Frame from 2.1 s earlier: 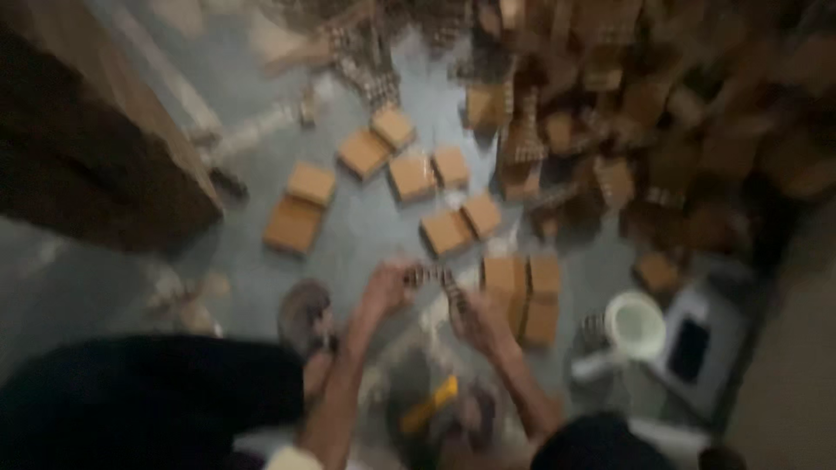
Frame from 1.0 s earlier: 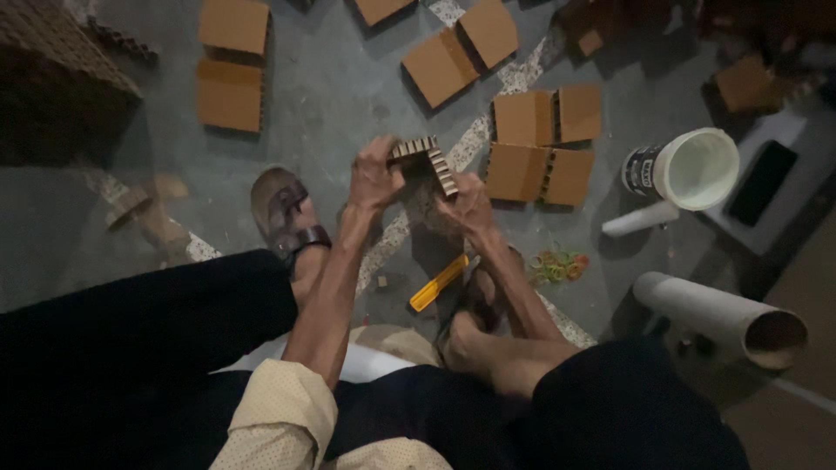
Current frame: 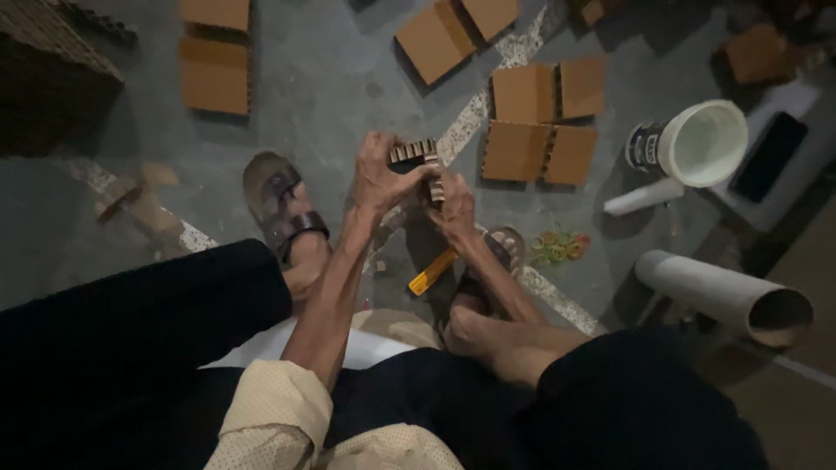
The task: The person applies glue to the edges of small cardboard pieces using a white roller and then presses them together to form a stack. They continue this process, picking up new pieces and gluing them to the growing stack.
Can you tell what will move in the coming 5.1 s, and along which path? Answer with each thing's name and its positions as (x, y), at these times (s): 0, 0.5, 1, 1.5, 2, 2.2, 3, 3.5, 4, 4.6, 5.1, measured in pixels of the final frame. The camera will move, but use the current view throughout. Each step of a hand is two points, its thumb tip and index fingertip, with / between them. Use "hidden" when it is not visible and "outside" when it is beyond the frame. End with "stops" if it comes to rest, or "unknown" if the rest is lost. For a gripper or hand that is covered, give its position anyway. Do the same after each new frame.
folded honeycomb cardboard piece: (426, 158) (424, 161) (421, 164) (413, 170) (413, 172) (409, 172) (413, 170) (439, 179) (418, 188) stops
thin rubber band: hidden hidden hidden hidden hidden hidden hidden (533, 216) (444, 203) (405, 211) (413, 220)
left hand: (430, 170)/(399, 151) (432, 173)/(400, 154) (427, 173)/(398, 157) (419, 168)/(394, 156) (414, 171)/(389, 161) (409, 171)/(380, 160) (415, 174)/(386, 160) (437, 181)/(407, 135) (443, 198)/(444, 193) (335, 191)/(361, 158) (370, 203)/(387, 160)
right hand: (429, 206)/(443, 155) (452, 189)/(437, 155) (469, 174)/(461, 140) (437, 176)/(426, 155) (562, 272)/(567, 262) (563, 298)/(573, 286) (560, 299)/(572, 281) (533, 220)/(523, 217) (450, 209)/(440, 204) (471, 210)/(468, 194) (451, 223)/(455, 151)

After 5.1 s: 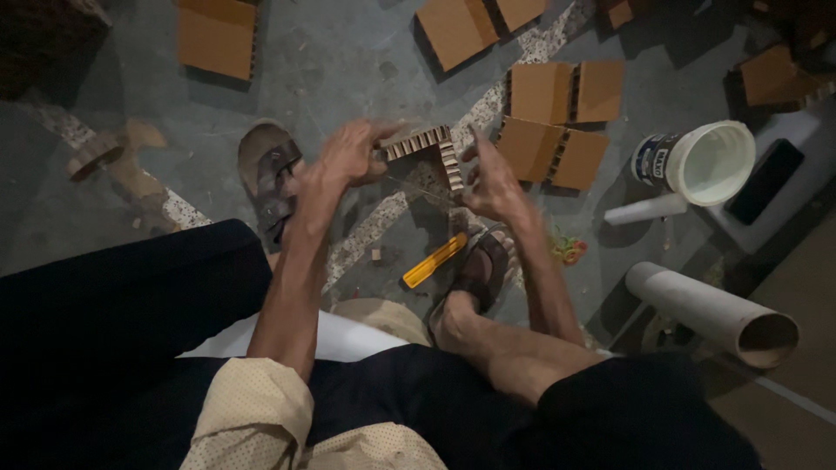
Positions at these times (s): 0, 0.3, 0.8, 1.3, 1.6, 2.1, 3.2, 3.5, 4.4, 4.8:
folded honeycomb cardboard piece: (435, 148) (453, 139) (457, 150) (459, 149) (461, 149) (460, 144) (435, 185) (621, 108) hidden hidden
folded honeycomb cardboard piece: (217, 31) (217, 31) (217, 31) (217, 31) (217, 31) (217, 31) outside (403, 58) (442, 144) (440, 146)
thin rubber band: (421, 187) (441, 163) (456, 144) (452, 156) (451, 157) (448, 157) hidden hidden hidden hidden
left hand: (379, 163)/(402, 120) (409, 150)/(408, 128) (425, 150)/(423, 114) (435, 147)/(427, 119) (439, 150)/(440, 134) (442, 165)/(424, 111) (253, 48)/(224, 31) (353, 88)/(375, 59) (416, 144)/(415, 123) (435, 160)/(412, 130)
right hand: (458, 194)/(473, 120) (454, 187)/(472, 145) (468, 163)/(472, 158) (465, 164)/(471, 161) (458, 166)/(477, 152) (458, 162)/(477, 150) (458, 192)/(468, 181) (647, 153)/(638, 126) (439, 174)/(451, 156) (455, 163)/(445, 143)

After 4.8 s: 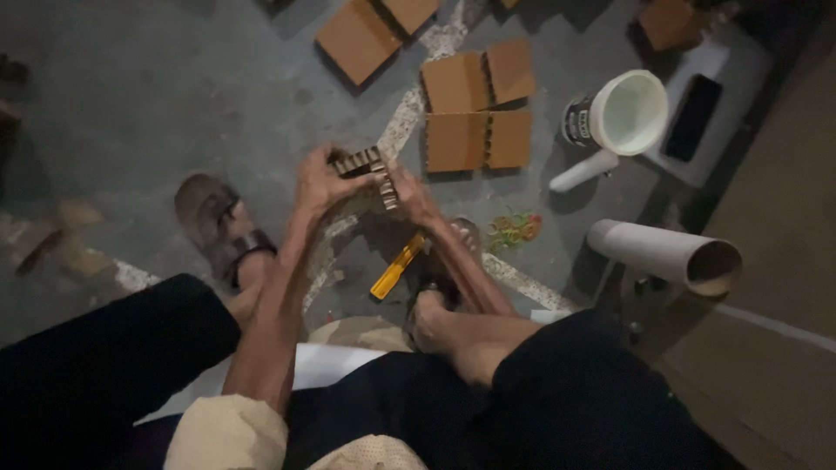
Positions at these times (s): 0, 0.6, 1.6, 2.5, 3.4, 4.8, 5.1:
folded honeycomb cardboard piece: (371, 167) (371, 180) (374, 176) (374, 174) (366, 170) (402, 168) (406, 165)
thin rubber band: hidden hidden hidden (467, 207) (362, 181) (400, 182) (396, 184)
left hand: (373, 181)/(345, 158) (370, 188)/(342, 169) (370, 182)/(340, 163) (380, 183)/(345, 149) (330, 171)/(351, 151) (394, 182)/(387, 154) (392, 175)/(389, 169)
right hand: (391, 179)/(378, 162) (397, 193)/(387, 185) (498, 235)/(500, 227) (472, 207)/(474, 199) (408, 184)/(394, 169) (408, 181)/(415, 162) (406, 176)/(419, 158)

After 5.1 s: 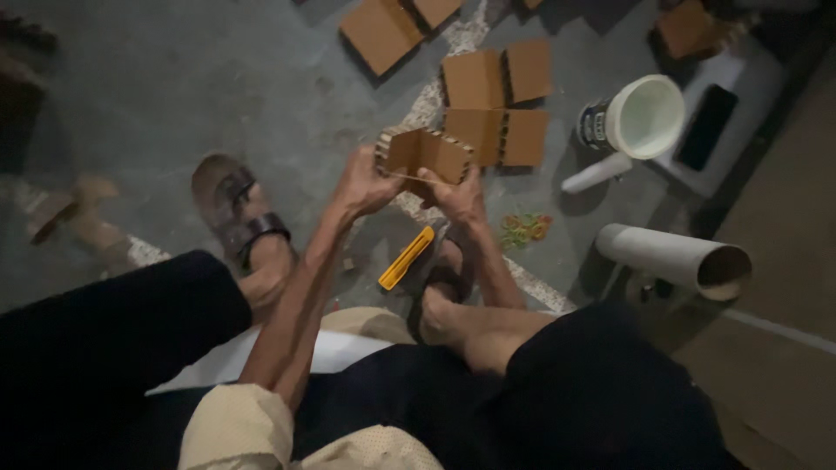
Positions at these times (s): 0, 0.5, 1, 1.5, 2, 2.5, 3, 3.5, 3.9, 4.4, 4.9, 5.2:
folded honeycomb cardboard piece: (499, 137) (499, 137) (499, 137) (493, 148) (431, 162) (422, 170) (417, 165) (414, 172) (416, 173) (416, 173) (410, 169) (426, 173)
thin rubber band: (413, 178) (430, 171) hidden hidden hidden hidden hidden hidden hidden hidden hidden hidden
left hand: (410, 168)/(407, 162) (404, 188)/(403, 170) (455, 154)/(446, 98) (442, 160)/(450, 128) (395, 167)/(398, 148) (421, 184)/(396, 156) (415, 174)/(393, 150) (415, 179)/(394, 157) (419, 184)/(395, 159) (420, 183)/(397, 159) (416, 181)/(393, 157) (425, 181)/(399, 144)
right hand: (423, 171)/(436, 153) (453, 184)/(456, 181) (563, 126)/(585, 84) (523, 167)/(529, 129) (434, 193)/(444, 176) (444, 174)/(424, 176) (435, 162)/(418, 165) (522, 221)/(527, 212) (520, 229)/(528, 218) (511, 229)/(525, 215) (519, 226)/(538, 210) (496, 205)/(511, 179)

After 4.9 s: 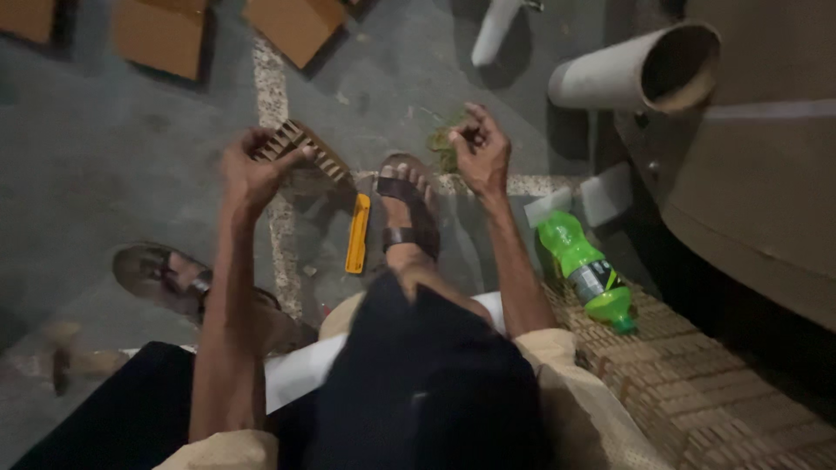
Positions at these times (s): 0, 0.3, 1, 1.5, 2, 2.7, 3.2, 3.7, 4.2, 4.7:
folded honeycomb cardboard piece: (295, 144) (319, 137) (276, 157) (276, 157) (285, 158) (284, 160) (305, 142) (281, 89) (285, 118) hidden
folded honeycomb cardboard piece: (159, 34) (159, 34) (159, 34) (159, 34) (159, 34) (159, 34) (159, 34) (159, 34) outside (212, 70)
thin rubber band: hidden (395, 137) (320, 159) (317, 196) (320, 181) (320, 152) (329, 137) (330, 137) (330, 137) hidden
left hand: (309, 153)/(281, 138) (324, 145)/(283, 120) (291, 164)/(300, 147) (267, 192)/(283, 138) (293, 165)/(288, 142) (304, 158)/(296, 136) (309, 141)/(301, 129) (211, 44)/(132, 8) (197, 36)/(155, 10) (217, 108)/(208, 97)
right hand: (452, 136)/(464, 107) (398, 134)/(402, 95) (336, 151)/(308, 99) (353, 193)/(312, 92) (344, 183)/(340, 101) (332, 153)/(350, 138) (343, 135)/(347, 127) (342, 112)/(344, 92) (353, 145)/(367, 129) (342, 52)/outside

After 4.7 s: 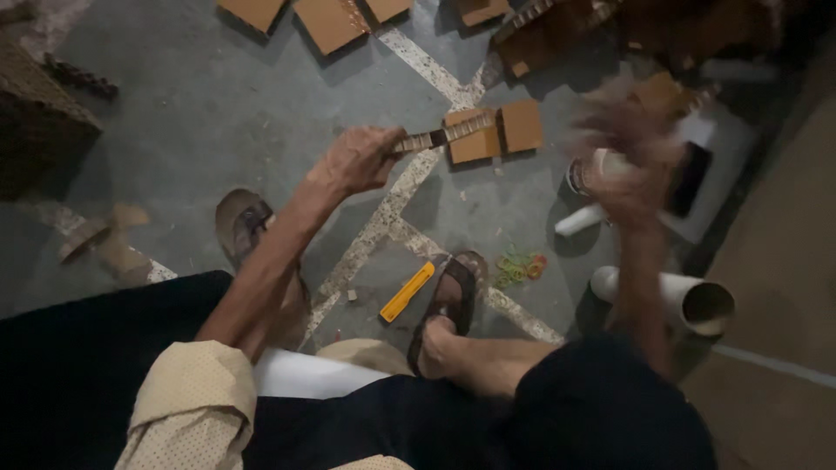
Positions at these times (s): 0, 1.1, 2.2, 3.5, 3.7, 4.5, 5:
folded honeycomb cardboard piece: (438, 136) (422, 200) (426, 213) (420, 201) (416, 206) (416, 206) (423, 206)
thin rubber band: hidden hidden hidden (487, 228) (459, 225) (402, 240) (406, 234)
left hand: (396, 152)/(395, 142) (420, 211)/(397, 188) (414, 214)/(394, 196) (423, 209)/(400, 174) (427, 204)/(404, 161) (358, 204)/(386, 178) (380, 219)/(378, 193)
right hand: (531, 171)/(559, 108) (441, 207)/(426, 199) (496, 241)/(493, 231) (491, 224)/(489, 224) (465, 218)/(465, 218) (449, 253)/(447, 196) (423, 244)/(431, 206)

